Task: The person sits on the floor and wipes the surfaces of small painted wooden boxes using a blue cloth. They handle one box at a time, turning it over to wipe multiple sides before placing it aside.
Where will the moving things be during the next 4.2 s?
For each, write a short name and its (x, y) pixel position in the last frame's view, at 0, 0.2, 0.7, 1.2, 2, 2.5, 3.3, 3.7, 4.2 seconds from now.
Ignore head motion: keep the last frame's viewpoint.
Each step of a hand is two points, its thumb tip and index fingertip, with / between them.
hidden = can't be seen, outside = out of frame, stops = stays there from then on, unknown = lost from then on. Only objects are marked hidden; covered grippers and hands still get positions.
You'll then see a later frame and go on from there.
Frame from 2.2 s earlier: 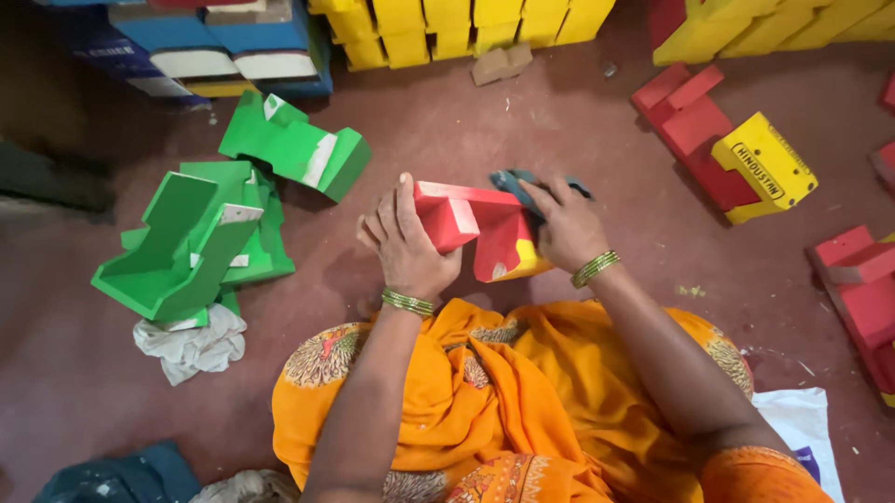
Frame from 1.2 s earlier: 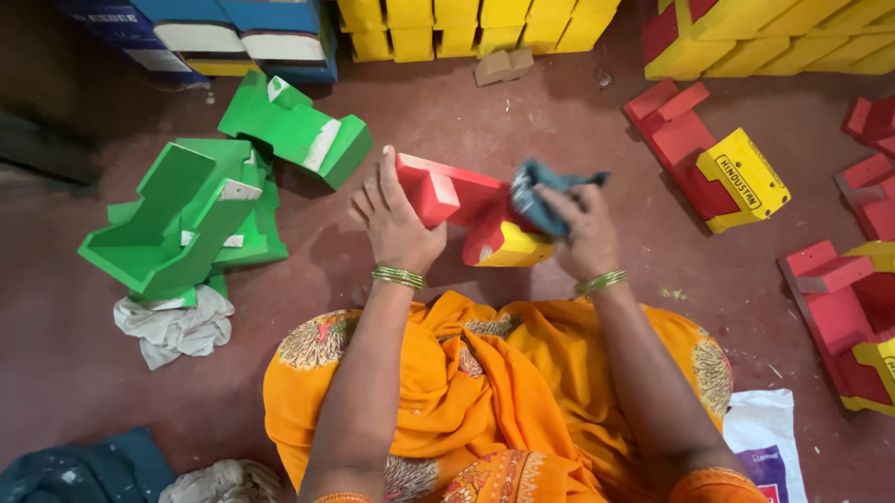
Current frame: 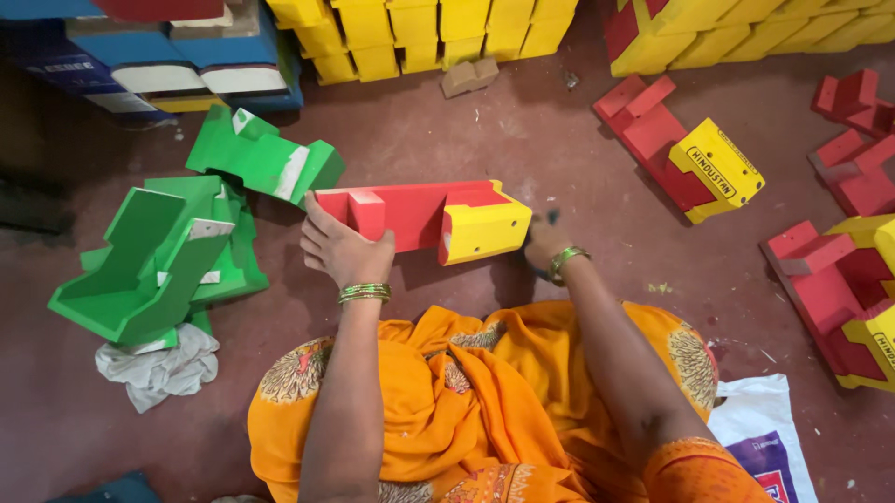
red and yellow wooden box: (427, 219) (426, 216) (475, 221) (494, 191) (504, 200) (517, 196) (519, 190) (525, 193) (522, 200)
small blue wiping cloth: (540, 231) (548, 228) (526, 188) (510, 213) (529, 175) (534, 217) (513, 241) (539, 182) (528, 259)
left hand: (388, 233)/(305, 195) (396, 227)/(310, 185) (479, 230)/(471, 145) (469, 176)/(508, 116) (494, 171)/(505, 104) (504, 164)/(514, 100) stops
right hand: (530, 239)/(513, 206) (545, 243)/(533, 222) (545, 208)/(530, 175) (530, 231)/(512, 225) (487, 229)/(488, 201) (524, 249)/(520, 234) (516, 265)/(510, 252) (497, 228)/(501, 205) (542, 271)/(532, 258)

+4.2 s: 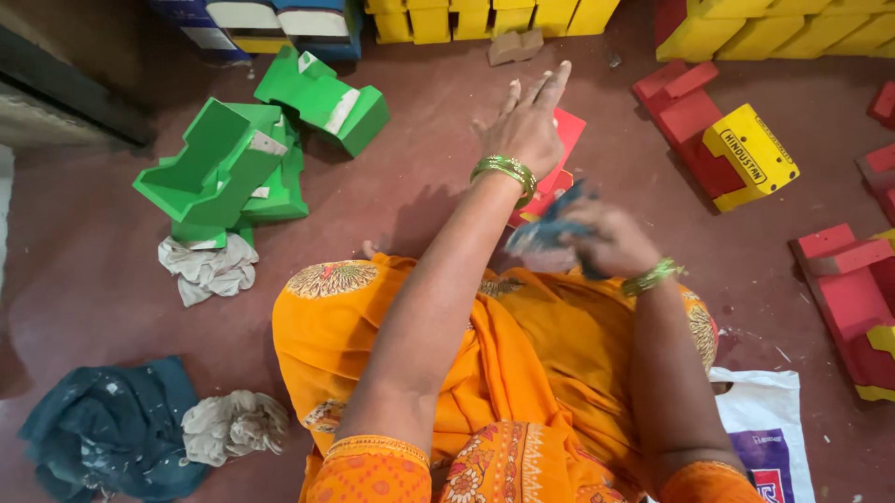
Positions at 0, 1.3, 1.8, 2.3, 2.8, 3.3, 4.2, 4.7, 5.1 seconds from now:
red and yellow wooden box: (554, 168) (566, 169) (570, 152) (512, 171) (449, 169) (457, 174) (492, 158) (495, 168) (491, 185)
small blue wiping cloth: (552, 226) (574, 242) (574, 214) (602, 225) (523, 186) (559, 202) (487, 216) (575, 111) (528, 129)
left hand: (546, 129)/(562, 64) (555, 133)/(574, 65) (556, 137)/(572, 70) (494, 129)/(492, 67) (412, 146)/(398, 92) (411, 144)/(394, 101) (464, 145)/(449, 107) (467, 122)/(460, 107) (473, 123)/(470, 104)
right hand: (564, 240)/(557, 226) (588, 258)/(571, 241) (568, 235)/(556, 206) (600, 225)/(613, 200) (505, 225)/(511, 172) (554, 215)/(572, 169) (510, 259)/(480, 238) (578, 166)/(555, 119) (516, 167)/(488, 141)

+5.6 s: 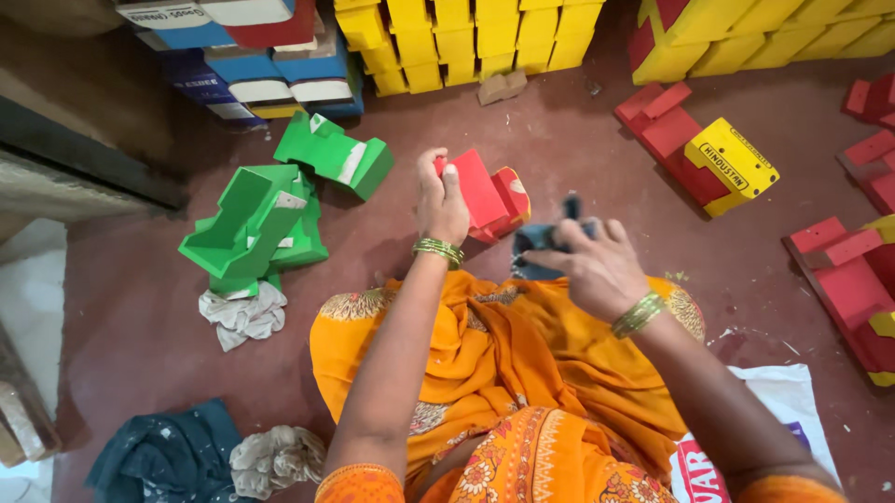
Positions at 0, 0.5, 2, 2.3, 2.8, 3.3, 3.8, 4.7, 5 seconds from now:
red and yellow wooden box: (485, 198) (493, 205) (483, 203) (474, 201) (472, 167) (464, 178) (457, 177) (431, 168) (445, 172)
small blue wiping cloth: (545, 246) (582, 258) (491, 240) (515, 220) (468, 217) (524, 227) (513, 241) (416, 281) (533, 217)
left hand: (451, 167)/(443, 151) (479, 188)/(468, 191) (491, 178)/(463, 180) (506, 157)/(464, 128) (499, 98)/(469, 84) (466, 84)/(444, 101) (437, 80)/(421, 102) (372, 104)/(362, 94) (387, 125)/(385, 117)
right hand: (573, 269)/(530, 260) (586, 272)/(621, 208) (483, 268)/(503, 227) (508, 244)/(530, 200) (478, 237)/(452, 227) (538, 237)/(517, 233) (502, 232)/(496, 237) (427, 302)/(408, 287) (540, 231)/(542, 215)

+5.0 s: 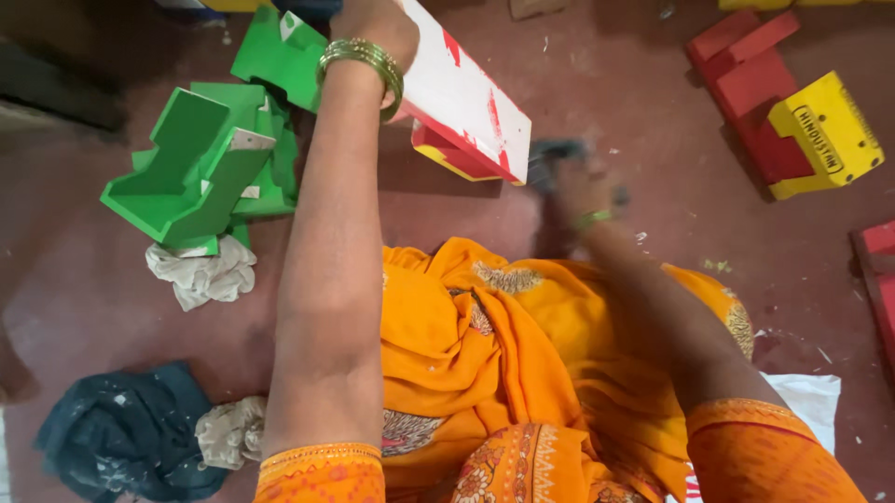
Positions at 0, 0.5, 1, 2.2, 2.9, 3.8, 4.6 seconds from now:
red and yellow wooden box: (461, 105) (512, 155) (514, 163) (473, 182) (444, 194) (468, 229) (487, 184)
small blue wiping cloth: (557, 165) (642, 130) (612, 139) (510, 180) (499, 170) (477, 178) (560, 177)
left hand: (390, 32)/(387, 19) (558, 87)/(555, 83) (588, 140)/(553, 84) (476, 108)/(443, 54) (475, 138)/(423, 72) (490, 239)/(477, 200) (541, 106)/(524, 52)
right hand: (563, 183)/(567, 164) (642, 154)/(681, 94) (608, 152)/(646, 102) (513, 188)/(505, 149) (507, 185)/(500, 149) (495, 199)/(464, 178) (563, 179)/(564, 152)

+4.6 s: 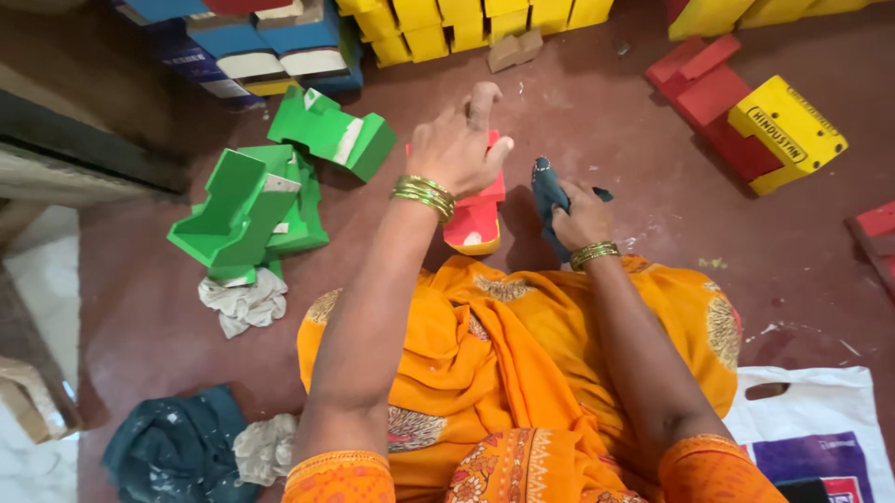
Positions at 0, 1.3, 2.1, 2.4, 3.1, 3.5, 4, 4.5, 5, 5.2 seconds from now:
red and yellow wooden box: (474, 207) (521, 187) (537, 182) (541, 185) (537, 180) (531, 191) (531, 182) stops
small blue wiping cloth: (552, 203) (572, 222) (568, 246) (552, 241) (573, 230) (544, 246) (573, 212) (558, 224) (578, 195) (578, 195)
left hand: (510, 137)/(491, 98) (518, 109)/(510, 102) (535, 105)/(521, 100) (537, 106)/(525, 99) (533, 104)/(521, 101) (528, 107)/(518, 107) (528, 112)/(518, 110) (523, 109)/(515, 107) (522, 115)/(510, 97) (521, 115)/(511, 106)
right hand: (555, 205)/(554, 181) (505, 217)/(500, 210) (501, 246)/(499, 228) (554, 262)/(542, 253) (503, 240)/(495, 221) (557, 262)/(550, 253) (496, 211)/(491, 190) (554, 245)/(548, 238) (500, 202)/(506, 170) (500, 187)/(508, 158)

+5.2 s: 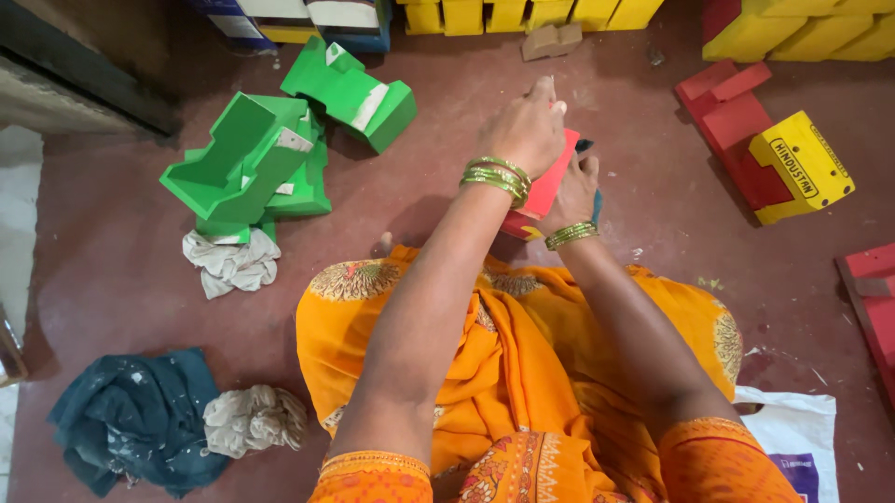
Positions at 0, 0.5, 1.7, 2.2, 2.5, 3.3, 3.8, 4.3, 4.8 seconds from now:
red and yellow wooden box: (547, 182) (543, 184) (457, 179) (468, 198) (479, 198) (441, 181) (434, 161) (432, 161) (440, 161)
small blue wiping cloth: (594, 198) (582, 183) (525, 219) (507, 154) (509, 158) (532, 197) (531, 203) (528, 203) (535, 197)
left hand: (557, 108)/(545, 97) (558, 107)/(545, 105) (418, 107)/(421, 115) (471, 119)/(467, 119) (476, 124)/(472, 123) (326, 148)/(379, 128) (382, 135)/(383, 118) (383, 136)/(380, 120) (397, 138)/(396, 126)
right hand: (517, 179)/(529, 151) (531, 216)/(535, 191) (533, 207)/(540, 185) (505, 187)/(500, 160) (520, 160)/(518, 139) (534, 203)/(542, 183) (534, 203)/(543, 184) (532, 205)/(541, 183) (537, 199)/(540, 178)

